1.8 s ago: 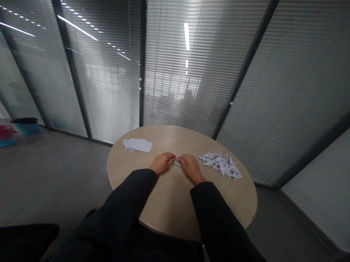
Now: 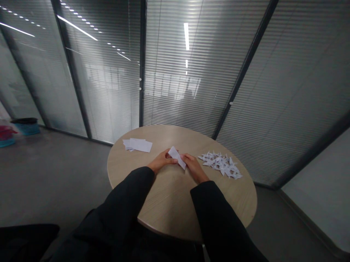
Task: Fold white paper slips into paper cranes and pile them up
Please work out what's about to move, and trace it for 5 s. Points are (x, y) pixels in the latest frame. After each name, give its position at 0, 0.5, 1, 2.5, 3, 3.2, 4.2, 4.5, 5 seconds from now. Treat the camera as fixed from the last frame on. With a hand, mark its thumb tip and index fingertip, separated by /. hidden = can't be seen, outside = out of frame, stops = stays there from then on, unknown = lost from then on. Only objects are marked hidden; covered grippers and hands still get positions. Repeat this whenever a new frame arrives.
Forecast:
white paper slip with printed text: (177, 157) (175, 156) (177, 154) (176, 163) (175, 167) (175, 166) (174, 162) (174, 161) (172, 159)
left hand: (178, 161)/(178, 152) (177, 156)/(176, 153) (173, 151)/(176, 152) (178, 157)/(180, 155) (177, 160)/(176, 159) (176, 157)/(175, 158) (173, 153)/(173, 156) (172, 151)/(171, 157) (170, 149)/(170, 155)
right hand: (180, 156)/(179, 158) (176, 161)/(178, 154) (182, 154)/(180, 153) (183, 156)/(181, 155) (180, 159)/(178, 155) (180, 159)/(178, 154) (180, 157)/(176, 154) (180, 156)/(175, 153) (179, 159)/(173, 157)

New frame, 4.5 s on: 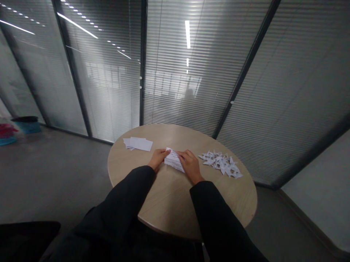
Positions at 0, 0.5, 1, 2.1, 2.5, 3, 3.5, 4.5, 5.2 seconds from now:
white paper slip with printed text: (174, 160) (172, 158) (171, 160) (173, 165) (173, 165) (174, 166) stops
right hand: (180, 155)/(175, 152) (179, 158)/(173, 156) (175, 159)/(172, 157) (175, 159)/(176, 161) (175, 160)/(176, 161) (175, 160)/(177, 161) (175, 161)/(177, 161) stops

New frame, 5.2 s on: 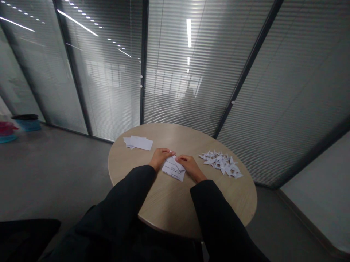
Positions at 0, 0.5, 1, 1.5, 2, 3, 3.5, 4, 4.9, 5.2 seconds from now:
left hand: (177, 154)/(173, 155) (177, 154)/(173, 155) (177, 156)/(174, 155) (175, 154)/(173, 151) (175, 154)/(174, 152) (176, 156)/(172, 146) (176, 156)/(171, 145) (175, 156)/(170, 145) (170, 149)/(170, 148) (170, 146)/(168, 145)

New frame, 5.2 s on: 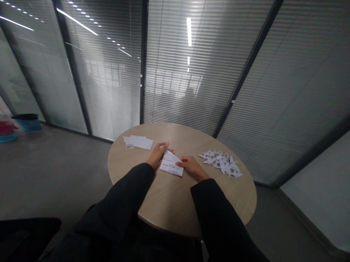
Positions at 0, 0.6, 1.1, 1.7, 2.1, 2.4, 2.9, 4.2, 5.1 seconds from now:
white paper slip with printed text: (171, 164) (172, 165) (171, 159) (166, 154) (175, 160) (179, 161) (181, 162) (179, 162) (181, 158)
left hand: (170, 145)/(167, 144) (176, 158)/(173, 150) (173, 151)/(167, 144) (166, 146)/(159, 141) (174, 152)/(169, 145) (175, 153)/(171, 149) (175, 157)/(174, 150) (177, 156)/(175, 161) (174, 152)/(176, 154)
right hand: (176, 164)/(178, 166) (176, 160)/(176, 161) (180, 157)/(179, 159) (187, 153)/(187, 155) (180, 155)/(180, 156) (183, 152)/(183, 154) (187, 151)/(186, 154) (180, 155)/(182, 153) (184, 153)/(188, 150)

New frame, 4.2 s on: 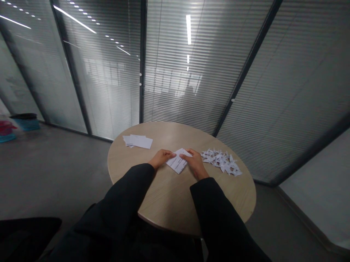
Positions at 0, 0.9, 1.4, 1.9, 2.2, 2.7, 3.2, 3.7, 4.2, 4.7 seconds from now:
white paper slip with printed text: (178, 161) (181, 157) (182, 156) (180, 156) (180, 156) (179, 156) (174, 148) (178, 148) (180, 150) (180, 151)
left hand: (177, 155)/(174, 160) (174, 151)/(176, 153) (166, 141)/(170, 143) (175, 151)/(178, 153) (176, 151)/(177, 155) (175, 150)/(176, 152) (169, 147)/(171, 147) (173, 150)/(176, 149) (178, 154)/(178, 154) (179, 159)/(177, 155)
right hand: (180, 154)/(182, 152) (184, 152)/(188, 149) (186, 151)/(190, 148) (183, 151)/(187, 148) (183, 151)/(186, 148) (184, 150)/(187, 143) (176, 158)/(174, 154) (181, 152)/(182, 154) (181, 151)/(185, 152) (180, 153)/(187, 143)

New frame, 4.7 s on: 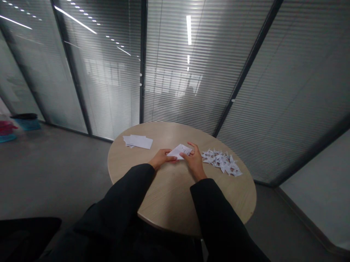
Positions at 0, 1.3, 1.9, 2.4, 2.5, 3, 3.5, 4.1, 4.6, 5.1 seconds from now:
white paper slip with printed text: (180, 151) (179, 152) (180, 151) (180, 151) (180, 151) (177, 152) (175, 157) (177, 169) (176, 172) (175, 172)
left hand: (179, 159)/(177, 156) (177, 156)/(174, 154) (170, 146)/(166, 144) (166, 142)/(166, 140) (165, 140)/(167, 141) (175, 150)/(173, 150) (175, 150)/(172, 151) (179, 160)/(176, 161) (180, 163)/(177, 163) (179, 163)/(177, 163)
right hand: (180, 153)/(187, 143) (181, 152)/(185, 146) (181, 152)/(187, 146) (182, 152)/(187, 146) (183, 151)/(188, 146) (178, 155)/(182, 148) (173, 163)/(175, 156) (176, 157)/(176, 157) stops

